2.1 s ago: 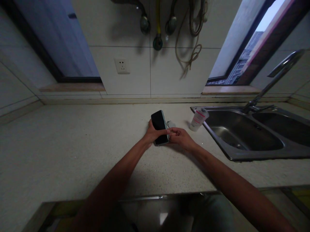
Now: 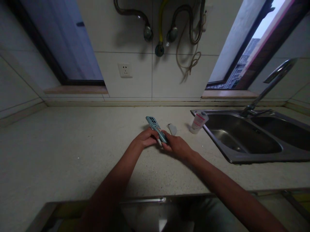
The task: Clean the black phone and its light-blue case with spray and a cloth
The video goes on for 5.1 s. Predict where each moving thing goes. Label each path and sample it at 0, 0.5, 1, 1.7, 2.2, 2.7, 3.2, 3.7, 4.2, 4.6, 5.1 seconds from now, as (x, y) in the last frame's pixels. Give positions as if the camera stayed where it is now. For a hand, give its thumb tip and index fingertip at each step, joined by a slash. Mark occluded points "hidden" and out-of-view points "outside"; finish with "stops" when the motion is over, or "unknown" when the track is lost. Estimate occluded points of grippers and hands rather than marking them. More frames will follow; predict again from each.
black phone: (156, 132) (158, 133) (151, 128) (145, 134) stops
light-blue phone case: (157, 129) (162, 126) (172, 124) (170, 129) (164, 133) (164, 136) (164, 137) (164, 138) (166, 141) stops
left hand: (158, 138)/(160, 131) (157, 137)/(161, 131) (155, 119)/(151, 125) (147, 127)/(140, 127) (146, 128)/(139, 128) (146, 129)/(139, 128) (151, 131)/(139, 129) (151, 130)/(140, 128) (168, 142)/(167, 136) (167, 140)/(166, 137) (165, 138)/(164, 137)
right hand: (163, 144)/(160, 131) (170, 136)/(167, 135) (180, 126)/(182, 120) (172, 135)/(177, 125) (169, 136)/(169, 133) (170, 140)/(168, 134) (169, 141)/(167, 134) (169, 144)/(166, 135) (178, 129)/(175, 128) (173, 135)/(173, 133) (186, 122)/(184, 124)

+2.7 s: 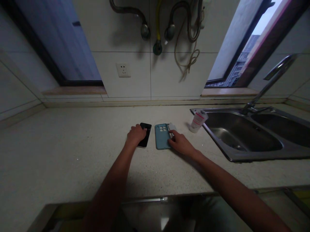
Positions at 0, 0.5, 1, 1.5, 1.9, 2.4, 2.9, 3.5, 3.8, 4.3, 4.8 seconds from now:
clear cleaner bottle with pink label: (198, 121) (198, 121) (198, 121) (198, 121) (198, 121) (198, 121) (189, 122) (179, 123) (179, 125) (181, 126) (192, 120)
left hand: (146, 129)/(138, 128) (150, 131)/(139, 129) (150, 130)/(139, 128) (168, 141)/(167, 135) (167, 140)/(165, 136) (165, 137)/(164, 136) (166, 134)/(167, 133) (173, 127)/(169, 130) (169, 126)/(169, 131) (168, 125)/(171, 125) (169, 130)/(172, 128)
right hand: (169, 140)/(167, 133) (169, 140)/(167, 133) (168, 143)/(165, 134) (177, 128)/(174, 128) (172, 134)/(172, 132) (185, 121)/(183, 123) unknown

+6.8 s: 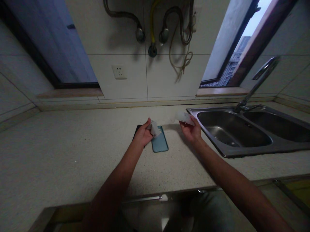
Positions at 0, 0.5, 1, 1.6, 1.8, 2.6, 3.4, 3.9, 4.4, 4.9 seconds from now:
small gray cloth: (155, 129) (160, 132) (159, 133) (156, 134) (160, 136) hidden (159, 143) (161, 146) (160, 146) (167, 141)
clear cleaner bottle with pink label: (186, 119) (181, 120) (177, 123) (173, 127) (176, 124) (178, 123) (183, 129) (180, 131) (182, 129) (191, 120)
left hand: (150, 120)/(151, 122) (158, 127)/(157, 124) (156, 130)/(157, 122) (154, 129)/(155, 123) (157, 129)/(158, 124) unknown
right hand: (191, 117)/(192, 116) (182, 119)/(183, 114) (174, 126)/(176, 117) (170, 132)/(171, 122) (172, 129)/(174, 119) (184, 118)/(183, 119) (175, 133)/(180, 123) (173, 136)/(171, 129) (178, 131)/(178, 123) (187, 119)/(189, 117)

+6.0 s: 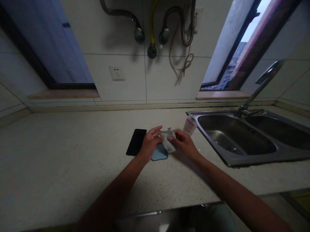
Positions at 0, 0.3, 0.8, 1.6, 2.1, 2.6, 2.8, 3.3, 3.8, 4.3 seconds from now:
light-blue phone case: (159, 149) (159, 149) (158, 146) (161, 149) (165, 153) (167, 153) (166, 152) (167, 152) (170, 157) (164, 150)
small gray cloth: (168, 140) (174, 136) (173, 143) (172, 145) (178, 133) (165, 138) (165, 136) (165, 137) (166, 137) (162, 145)
left hand: (165, 139)/(162, 127) (156, 137)/(157, 132) (153, 143)/(152, 142) (157, 131)/(161, 137) (157, 133)/(171, 138) (158, 134)/(169, 137) (158, 133)/(168, 137) (159, 133)/(168, 140) (162, 134)/(172, 140) (155, 131)/(167, 137)
right hand: (169, 139)/(168, 135) (172, 134)/(175, 137) (171, 133)/(172, 136) (171, 134)/(167, 137) (175, 133)/(177, 125) (166, 147)/(162, 134) (166, 145)/(162, 138) (164, 144)/(159, 142) (167, 139)/(162, 138) (160, 156)/(156, 156)

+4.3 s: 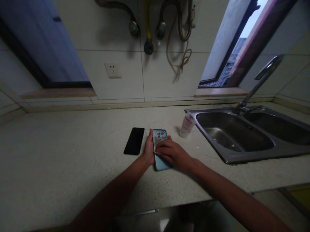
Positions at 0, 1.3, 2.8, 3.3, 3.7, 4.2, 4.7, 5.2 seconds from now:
light-blue phone case: (161, 149) (166, 156) (158, 145) (157, 146) (160, 148) (159, 147) (157, 147) (161, 152)
small gray cloth: (159, 143) (168, 139) hidden (166, 153) (169, 139) (172, 134) (169, 138) (166, 124)
left hand: (153, 130)/(165, 136) (160, 132)/(172, 140) (147, 129)/(161, 132) (148, 128)/(163, 131) (151, 127)/(165, 132) (157, 127)/(160, 132) (156, 132)/(154, 132) (157, 131)/(161, 133)
right hand: (158, 154)/(154, 155) (167, 138)/(166, 140) (161, 162)/(158, 165) (166, 147)/(162, 149) (174, 130)/(174, 130) (174, 133)/(174, 125) (175, 132)/(173, 129) (170, 137)/(168, 125)

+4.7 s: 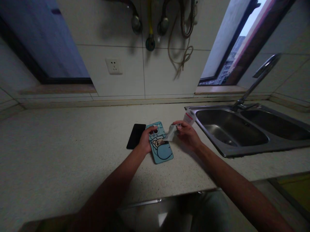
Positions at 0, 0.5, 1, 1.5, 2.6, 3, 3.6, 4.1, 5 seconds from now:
small gray cloth: (171, 133) (168, 120) (159, 134) (158, 148) (148, 156) (155, 166) (168, 135) (167, 128) (155, 138)
left hand: (157, 128)/(155, 128) (158, 127)/(163, 129) (151, 124)/(165, 127) (150, 124)/(165, 127) (149, 123)/(162, 126) (149, 123)/(163, 125) (150, 123)/(164, 124) (153, 123)/(165, 124) unknown
right hand: (176, 127)/(174, 124) (171, 133)/(170, 121) (162, 150)/(155, 145) (163, 157)/(165, 159) (158, 171)/(154, 169) (158, 173)/(167, 172) (166, 137)/(169, 144) (170, 132)/(167, 125) (160, 153)/(155, 153)

